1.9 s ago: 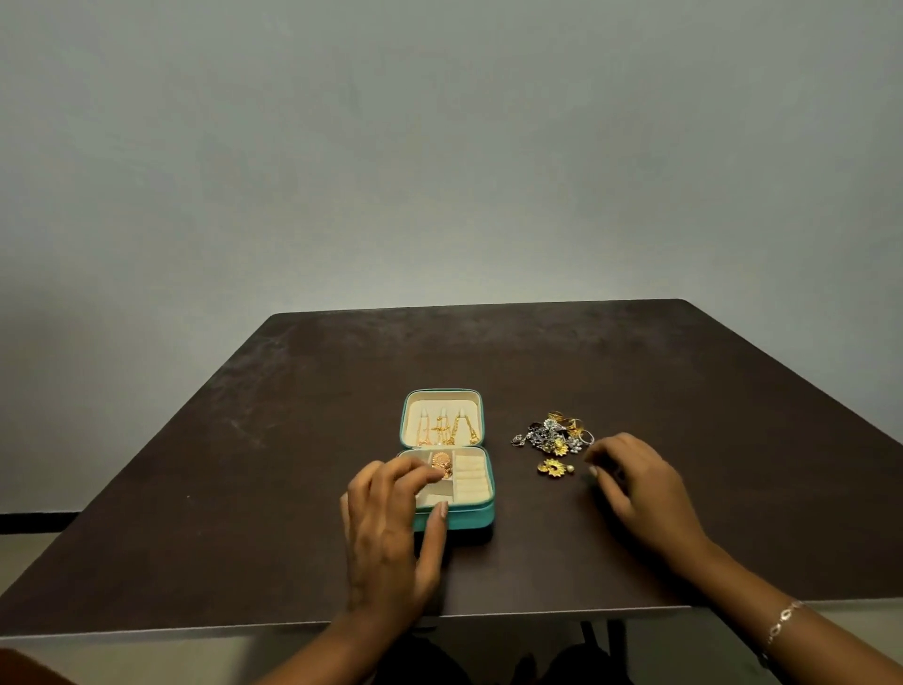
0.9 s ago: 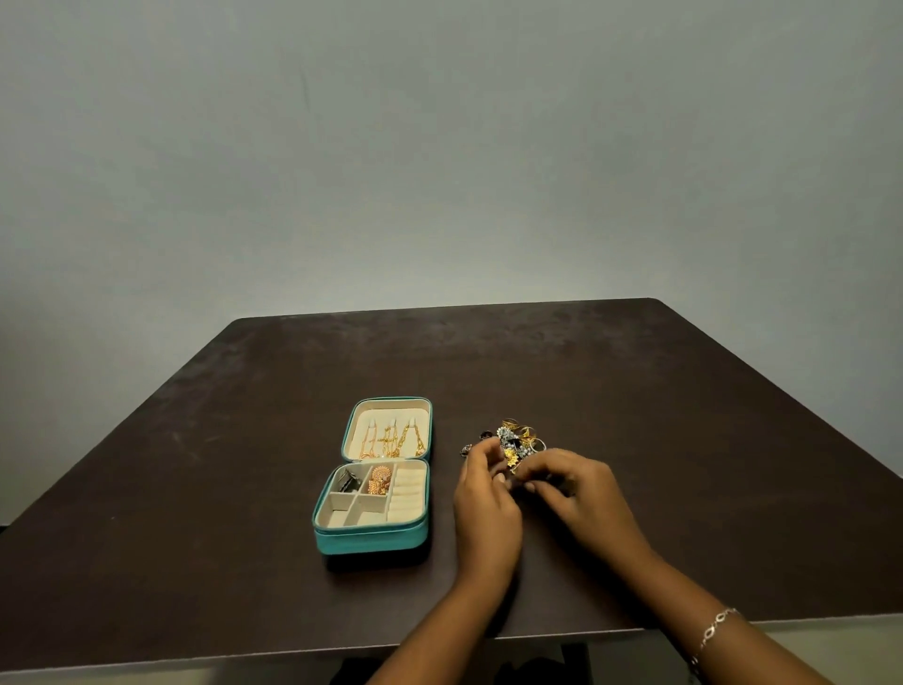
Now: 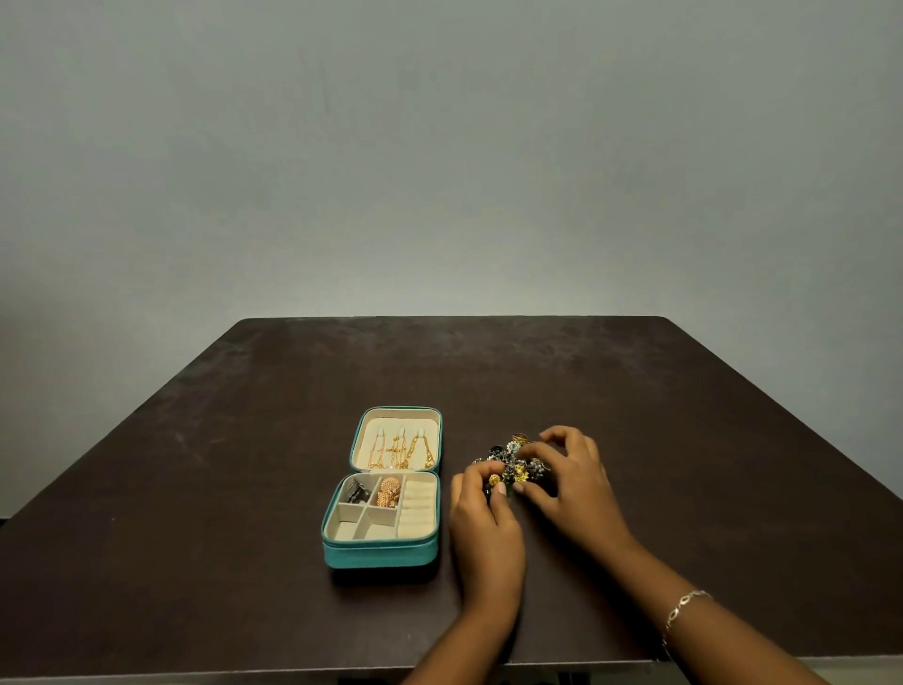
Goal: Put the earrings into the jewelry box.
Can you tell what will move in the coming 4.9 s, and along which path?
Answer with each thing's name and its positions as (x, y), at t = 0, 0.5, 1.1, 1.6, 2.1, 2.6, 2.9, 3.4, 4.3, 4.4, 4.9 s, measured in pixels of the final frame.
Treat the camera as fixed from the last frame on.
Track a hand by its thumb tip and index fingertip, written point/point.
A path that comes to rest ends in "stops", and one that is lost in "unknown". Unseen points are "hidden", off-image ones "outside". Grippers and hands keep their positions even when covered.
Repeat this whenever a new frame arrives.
gold and green flower earring: (494, 482) (497, 485) (497, 484) (500, 485) (510, 483) (517, 485) stops
left hand: (493, 484)/(509, 465) (497, 490)/(509, 468) (497, 491)/(513, 470) (500, 491)/(516, 472) (510, 487)/(524, 455) (521, 487)/(529, 452) (519, 488)/(523, 453) (517, 489)/(519, 457) (520, 486)/(532, 453) stops
right hand: (516, 482)/(516, 453) (540, 473)/(532, 463) (522, 498)/(525, 479) (545, 474)/(531, 460) (539, 485)/(514, 454) (530, 480)/(521, 463) (531, 482)/(531, 474) (539, 483)/(540, 461) (527, 483)/(529, 468) (527, 482)/(530, 469) (543, 474)/(539, 464)

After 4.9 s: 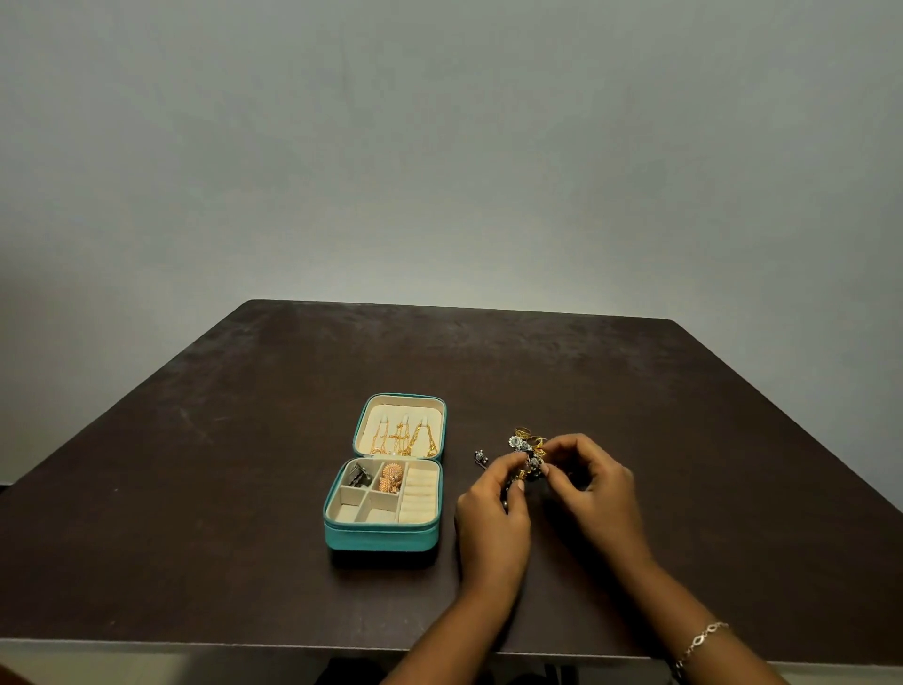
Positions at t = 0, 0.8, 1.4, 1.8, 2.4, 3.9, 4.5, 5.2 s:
gold and green flower earring: (519, 476) (500, 473) (501, 472) hidden hidden hidden (509, 470) (473, 435)
gold and green flower earring: (538, 466) (530, 472) (529, 482) (532, 490) (539, 489) (551, 491) (555, 488) (550, 479)
left hand: (517, 481)/(527, 449) (516, 468)/(526, 468) (495, 472)/(514, 459) (508, 477)/(519, 459) (526, 487)/(530, 476) (537, 483)/(538, 474) (506, 474)/(531, 450) (475, 439)/(492, 425)
right hand: (543, 467)/(540, 457) (532, 475)/(526, 452) (534, 482)/(530, 465) (539, 497)/(532, 486) (535, 498)/(536, 484) (552, 480)/(547, 473) (555, 473)/(559, 473) (560, 477)/(551, 464)

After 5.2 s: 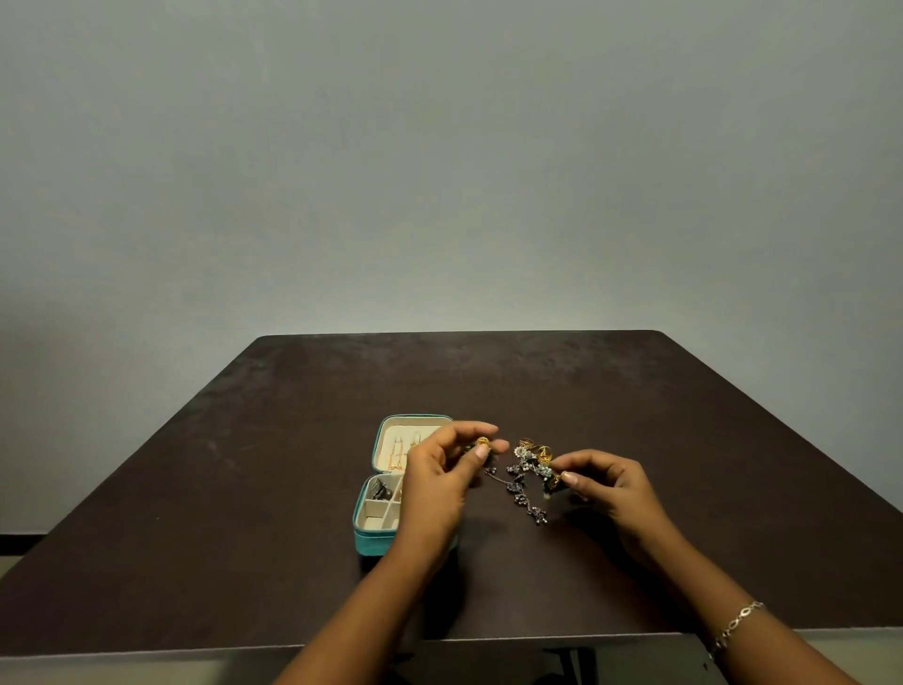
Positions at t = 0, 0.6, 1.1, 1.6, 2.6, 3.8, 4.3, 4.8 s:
gold and green flower earring: (481, 443) (341, 490) (333, 502) (330, 503) (335, 507) hidden (357, 536) (357, 536)
gold and green flower earring: (553, 482) (449, 494) (367, 514) (360, 530) hidden hidden (361, 527) (361, 527)
left hand: (484, 447)/(498, 433) (337, 491)/(356, 486) (331, 505)/(344, 490) (335, 505)/(340, 492) (343, 510)/(334, 474) (310, 509)/(321, 479) (319, 504)/(334, 487) (381, 510)/(385, 482)
right hand: (562, 480)/(553, 468) (459, 485)/(446, 479) (380, 503)/(366, 499) (365, 514)/(350, 520) (339, 501)/(328, 491) (358, 537)/(323, 523) (425, 528)/(412, 521) (562, 509)/(553, 504)

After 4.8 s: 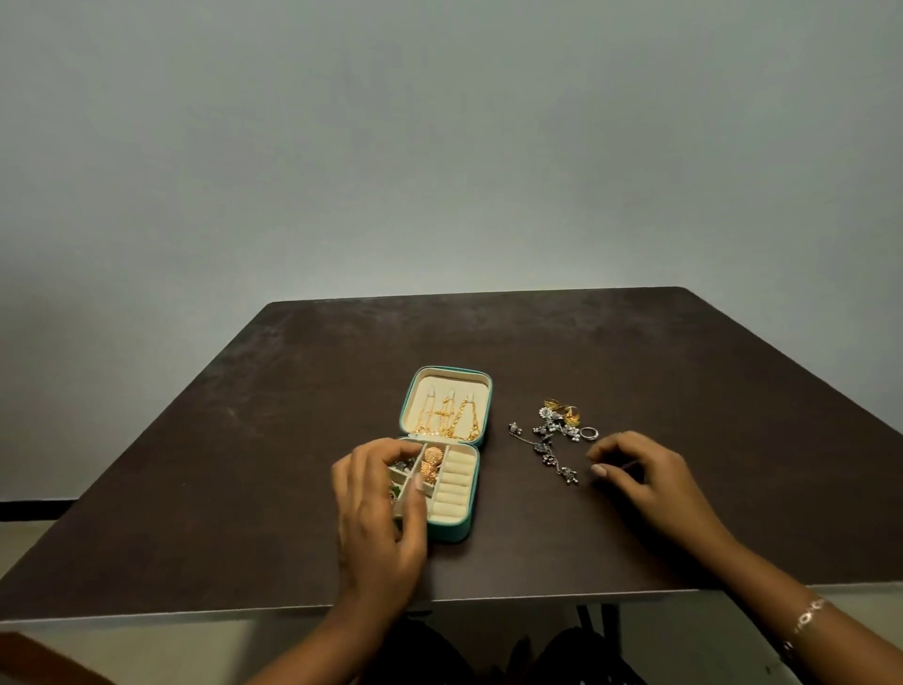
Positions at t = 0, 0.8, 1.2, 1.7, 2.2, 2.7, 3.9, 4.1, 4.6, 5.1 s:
dark silver dangling earring: (528, 438) (549, 448) (560, 446) (566, 440) (569, 451) (567, 451) (567, 445) (555, 435) (568, 429) (565, 436)
dark silver dangling earring: (560, 469) (576, 444) (597, 465) (577, 450) (602, 461) (579, 446) (598, 462) (574, 446) (574, 452) (569, 455)
left hand: (414, 472)/(416, 445) (533, 442)/(541, 428) (541, 429)/(551, 426) (564, 430)/(569, 423) (569, 435)/(572, 420) (566, 434)/(566, 424) (556, 419)/(559, 423) (552, 417)/(557, 418) (578, 420)/(575, 414) (573, 420)/(565, 415)
right hand: (594, 468)/(586, 463) (595, 448)/(595, 450) (607, 444)/(599, 444) (578, 460)/(572, 431) (598, 440)/(590, 432) (584, 449)/(577, 440) (594, 439)/(587, 434) (579, 450)/(572, 452) (567, 453)/(569, 451) (572, 457)/(568, 462)

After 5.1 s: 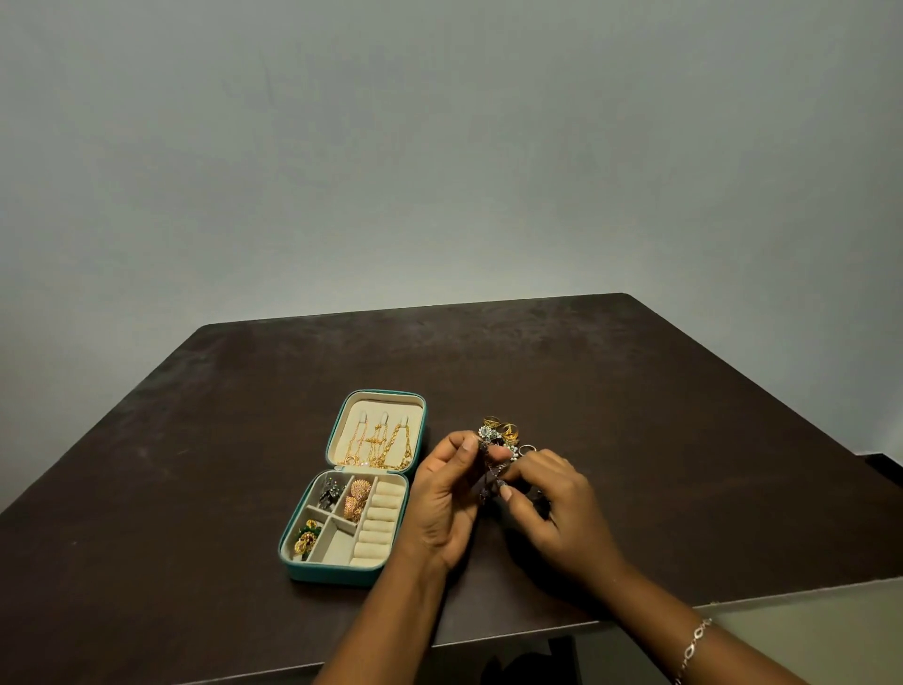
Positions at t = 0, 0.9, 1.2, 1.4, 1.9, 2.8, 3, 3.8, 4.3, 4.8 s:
dark silver dangling earring: (487, 465) (479, 447) (478, 457) (483, 456) (510, 471) (509, 472) (507, 475) (488, 485) (482, 488) (508, 512)
dark silver dangling earring: (498, 482) (498, 466) (496, 465) (519, 476) (524, 473) (523, 489) (522, 490) (514, 555) (514, 559) (530, 502)
left hand: (493, 448)/(491, 440) (460, 440)/(475, 417) (468, 441)/(483, 421) (482, 449)/(491, 425) (517, 471)/(514, 454) (510, 461)/(514, 463) (511, 463)/(517, 466) (495, 454)/(493, 456) (488, 449)/(488, 449) (524, 476)/(527, 471)
right hand: (501, 484)/(500, 489) (503, 466)/(505, 452) (505, 470)/(511, 468) (520, 467)/(521, 468) (522, 461)/(513, 457) (523, 452)/(504, 460) (517, 465)/(504, 459) (504, 490)/(509, 495) (519, 590)/(507, 567) (536, 490)/(539, 494)

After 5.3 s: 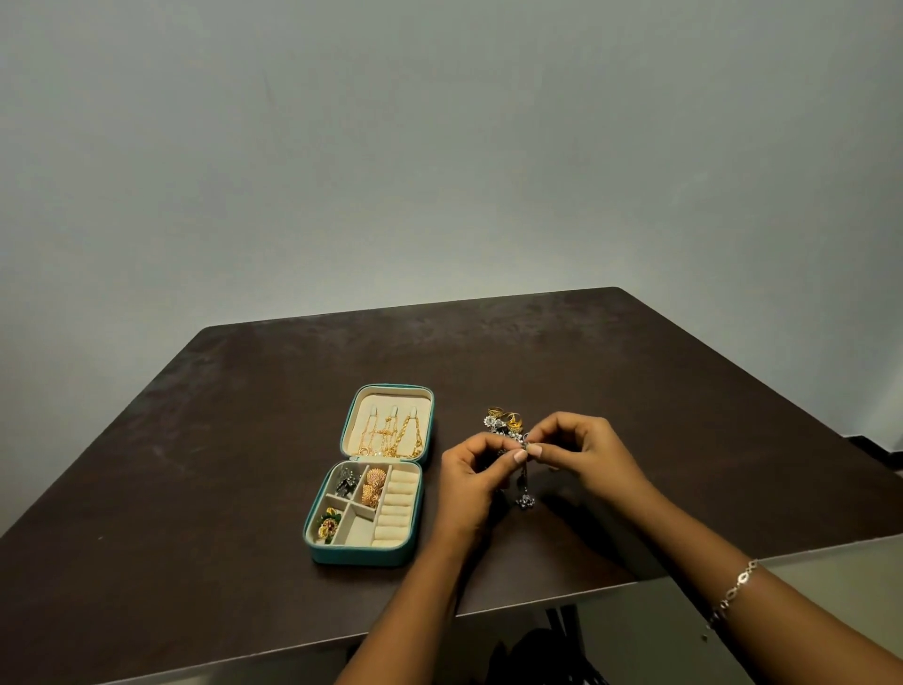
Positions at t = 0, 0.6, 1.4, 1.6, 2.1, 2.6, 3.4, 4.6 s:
dark silver dangling earring: (519, 472) (470, 451) (362, 449) (343, 453) (332, 451) (356, 479) (376, 511) (349, 531)
dark silver dangling earring: (526, 477) (536, 433) (405, 465) (358, 475) (338, 517) (353, 533) stops
left hand: (524, 454)/(524, 450) (473, 403)/(486, 404) (348, 411)/(362, 404) (326, 414)/(339, 409) (312, 411)/(325, 410) (331, 440)/(339, 443) (360, 495)/(370, 487) (470, 429)/(488, 406)
right hand: (526, 451)/(526, 447) (544, 405)/(533, 405) (405, 426)/(392, 424) (364, 442)/(348, 443) (347, 491)/(334, 489) (352, 518)/(344, 515) (457, 483)/(443, 487) (544, 437)/(524, 428)

